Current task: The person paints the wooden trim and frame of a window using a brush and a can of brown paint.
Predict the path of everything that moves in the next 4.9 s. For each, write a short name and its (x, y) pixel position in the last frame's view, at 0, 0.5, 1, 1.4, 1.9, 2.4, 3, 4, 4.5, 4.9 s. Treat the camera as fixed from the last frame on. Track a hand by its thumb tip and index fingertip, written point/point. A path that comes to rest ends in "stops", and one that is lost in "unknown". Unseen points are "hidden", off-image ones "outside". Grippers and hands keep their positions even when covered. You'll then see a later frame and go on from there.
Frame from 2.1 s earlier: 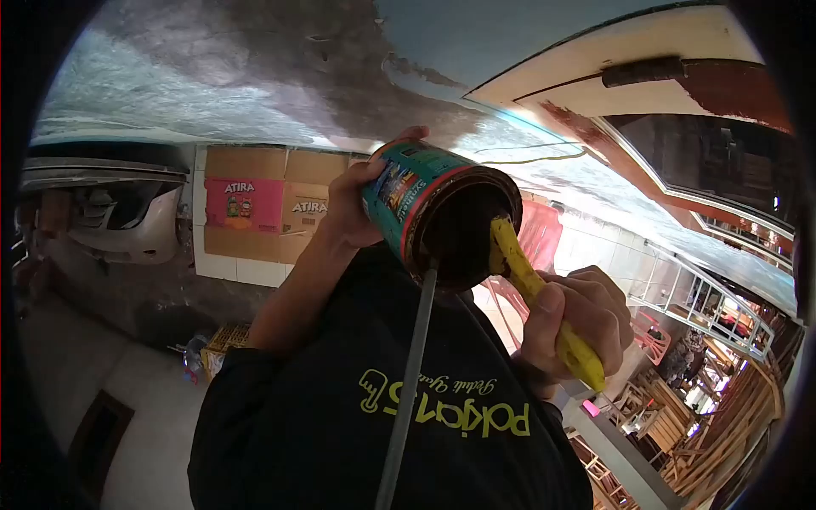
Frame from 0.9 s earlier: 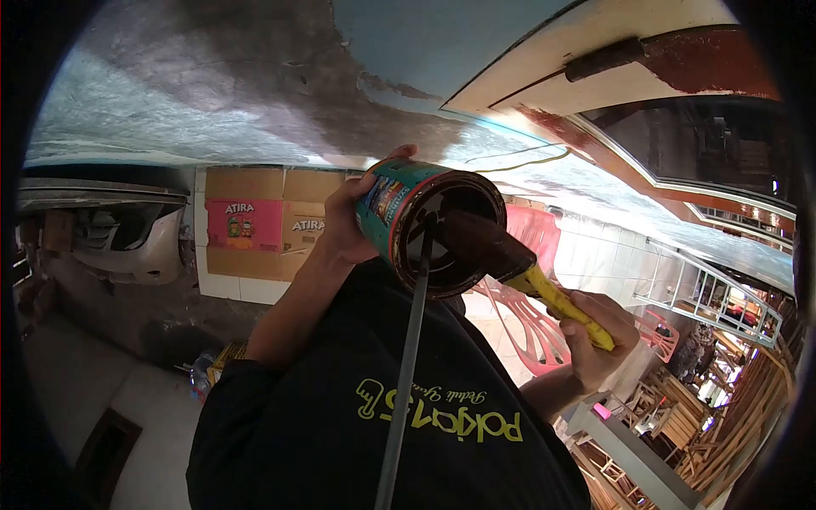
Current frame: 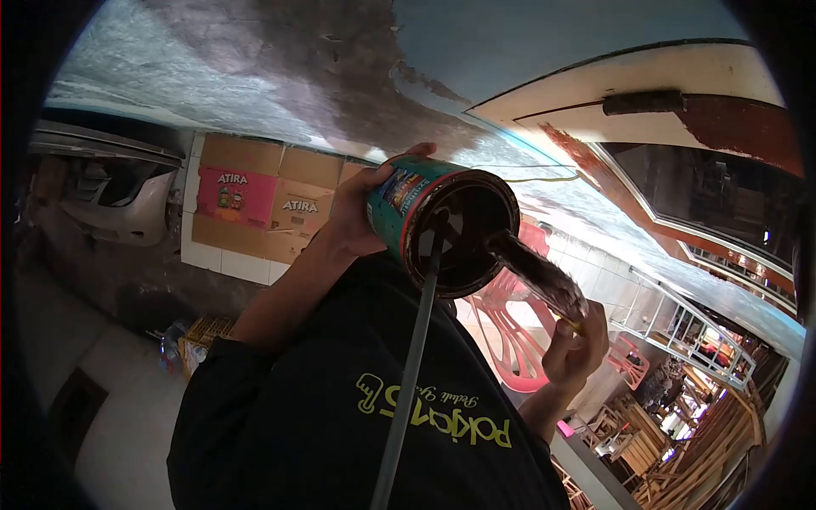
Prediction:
teal can of brown paint with stirring rod: (442, 223) (443, 223) (441, 222) (440, 221) (438, 220) (438, 217) (438, 215) (453, 210) (432, 210) (422, 207)
yellow-handled paintbrush: (548, 283) (532, 279) (528, 282) (527, 283) (510, 277) (528, 281) (537, 270) (573, 254) (632, 220) (648, 203)
right hand: (557, 313)/(570, 295) (550, 311)/(560, 288) (549, 310)/(558, 289) (545, 309)/(556, 290) (544, 311)/(554, 291) (542, 306)/(553, 287) (537, 310)/(550, 293) (567, 300)/(583, 279) (617, 270)/(630, 250) (638, 252)/(648, 232)

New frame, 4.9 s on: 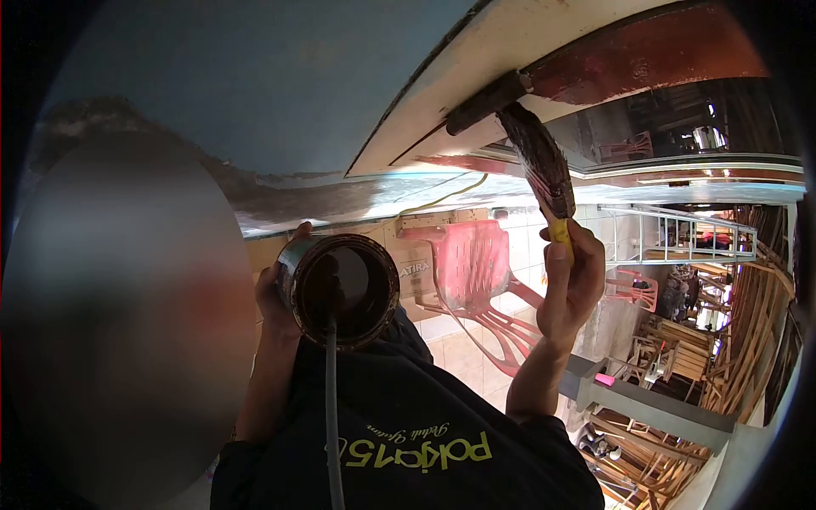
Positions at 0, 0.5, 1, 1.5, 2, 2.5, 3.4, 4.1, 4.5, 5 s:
teal can of brown paint with stirring rod: (338, 291) (337, 290) (334, 291) (332, 293) (332, 292) (323, 296) (308, 298) stops
yellow-handled paintbrush: (549, 189) (553, 189) (583, 186) (580, 192) (535, 193) (547, 198) (493, 200) (492, 194) (502, 196) (528, 186)
left hand: (271, 265)/(306, 226) (272, 264)/(308, 225) (264, 263)/(306, 228) (269, 267)/(301, 228) (265, 269)/(300, 229) (263, 270)/(300, 232) (258, 273)/(290, 231) (268, 261)/(297, 235) unknown
right hand: (557, 246)/(562, 219) (558, 249)/(567, 221) (576, 249)/(586, 225) (567, 256)/(578, 231) (537, 251)/(543, 228) (540, 255)/(549, 230) (503, 252)/(515, 228) (497, 252)/(506, 231) (507, 254)/(512, 231) (529, 253)/(532, 227)

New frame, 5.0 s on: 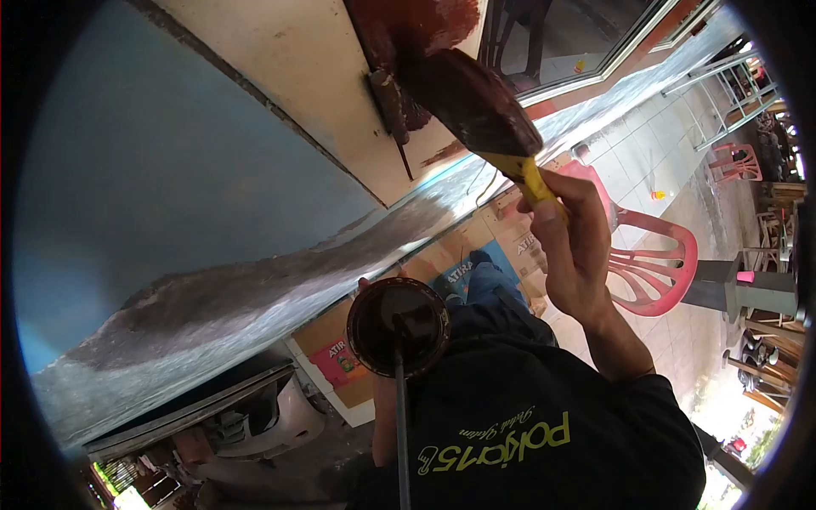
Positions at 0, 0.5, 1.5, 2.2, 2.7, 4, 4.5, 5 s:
yellow-handled paintbrush: (504, 140) (490, 152) (492, 140) (482, 156) (480, 168) (556, 115) (542, 116) (556, 121)
right hand: (542, 206)/(535, 177) (530, 209)/(523, 182) (530, 202)/(524, 170) (517, 205)/(512, 178) (517, 209)/(511, 186) (577, 187)/(574, 157) (567, 191)/(570, 160) (567, 198)/(570, 167)

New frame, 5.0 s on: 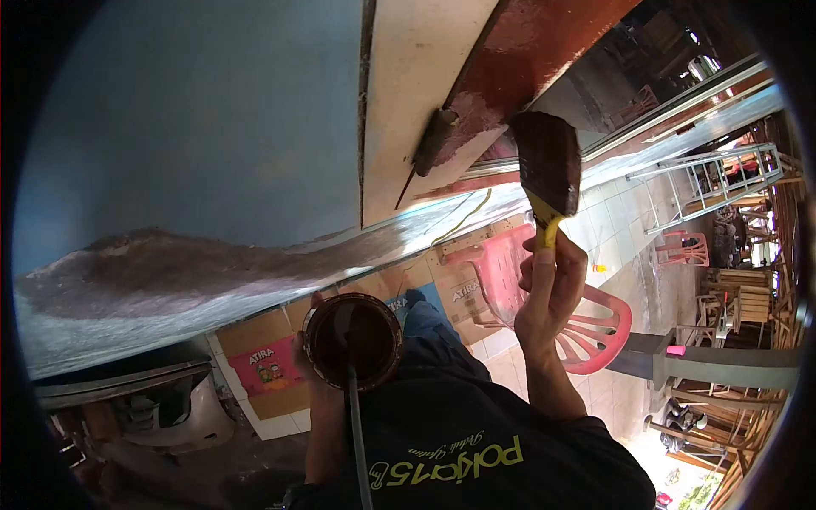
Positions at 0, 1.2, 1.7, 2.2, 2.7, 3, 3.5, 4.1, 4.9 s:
yellow-handled paintbrush: (549, 191) (517, 198) (509, 210) (493, 207) (489, 215) (480, 220) (479, 223) stops
right hand: (543, 256)/(550, 231) (520, 256)/(530, 232) (513, 266)/(520, 243) (499, 262)/(502, 241) (493, 268)/(500, 247) (487, 269)/(496, 247) (492, 271)/(507, 248) (492, 270)/(508, 247) (491, 271)/(497, 249)

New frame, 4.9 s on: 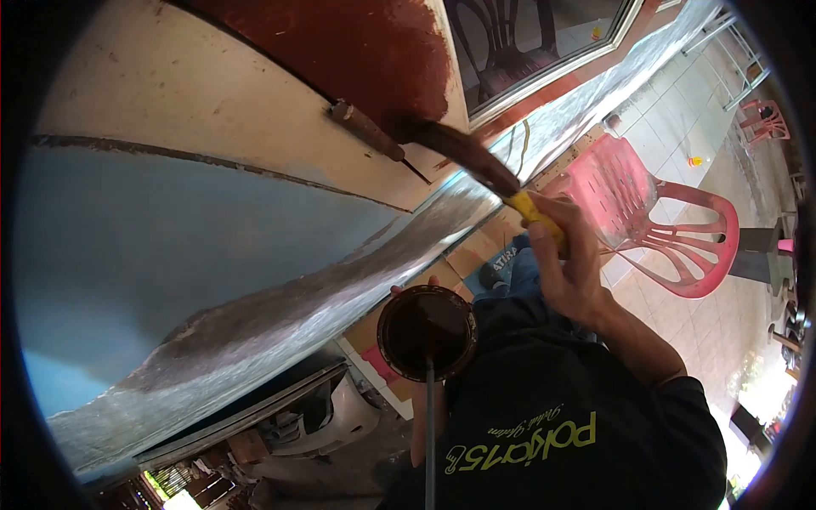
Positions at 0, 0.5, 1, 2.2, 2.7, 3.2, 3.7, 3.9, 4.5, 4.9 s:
yellow-handled paintbrush: (495, 177) (484, 181) (475, 194) (479, 188) (477, 201) (476, 193) (478, 208) (473, 199) (462, 194) (468, 192)
left hand: (398, 314)/(402, 287) (396, 324)/(398, 289) (388, 323)/(416, 290) (394, 318)/(415, 290) (395, 323)/(404, 289) (390, 321)/(419, 288) (388, 330)/(408, 294) (385, 329)/(409, 292) (388, 329)/(412, 293) (386, 323)/(405, 295)
right hand: (536, 226)/(535, 198) (518, 229)/(513, 202) (510, 238)/(509, 211) (508, 237)/(505, 214) (509, 247)/(504, 225) (501, 236)/(500, 215) (502, 241)/(506, 217) (498, 237)/(504, 210) (501, 230)/(505, 206) (503, 228)/(507, 203)

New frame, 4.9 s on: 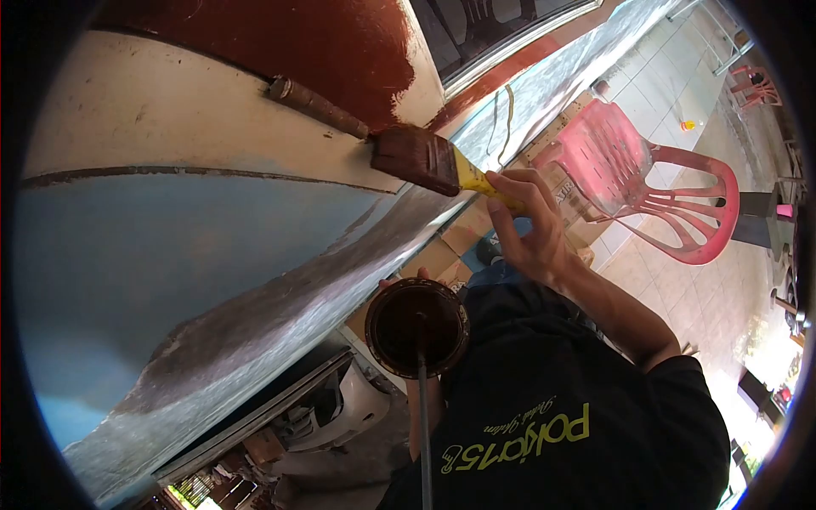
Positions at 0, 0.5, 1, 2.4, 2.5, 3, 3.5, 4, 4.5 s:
teal can of brown paint with stirring rod: (417, 328) (414, 334) (417, 321) (388, 360) (382, 354) (392, 345) (373, 322) (373, 312) (371, 309)
yellow-handled paintbrush: (449, 167) (495, 162) (540, 170) (549, 263) (547, 264) (507, 201) (483, 157) (471, 147) (472, 154)
left hand: (380, 312)/(397, 281) (380, 310)/(403, 283) (376, 295)/(394, 266) (367, 353)/(405, 322) (364, 350)/(399, 318) (367, 314)/(379, 283) (356, 273)/(374, 253) (362, 263)/(392, 247) (352, 267)/(369, 242)
right hand: (491, 203)/(493, 175) (525, 202)/(527, 178) (574, 216)/(569, 191) (601, 320)/(587, 292) (580, 325)/(566, 297) (549, 260)/(544, 222) (512, 214)/(515, 193) (494, 203)/(506, 181) (493, 208)/(506, 185)

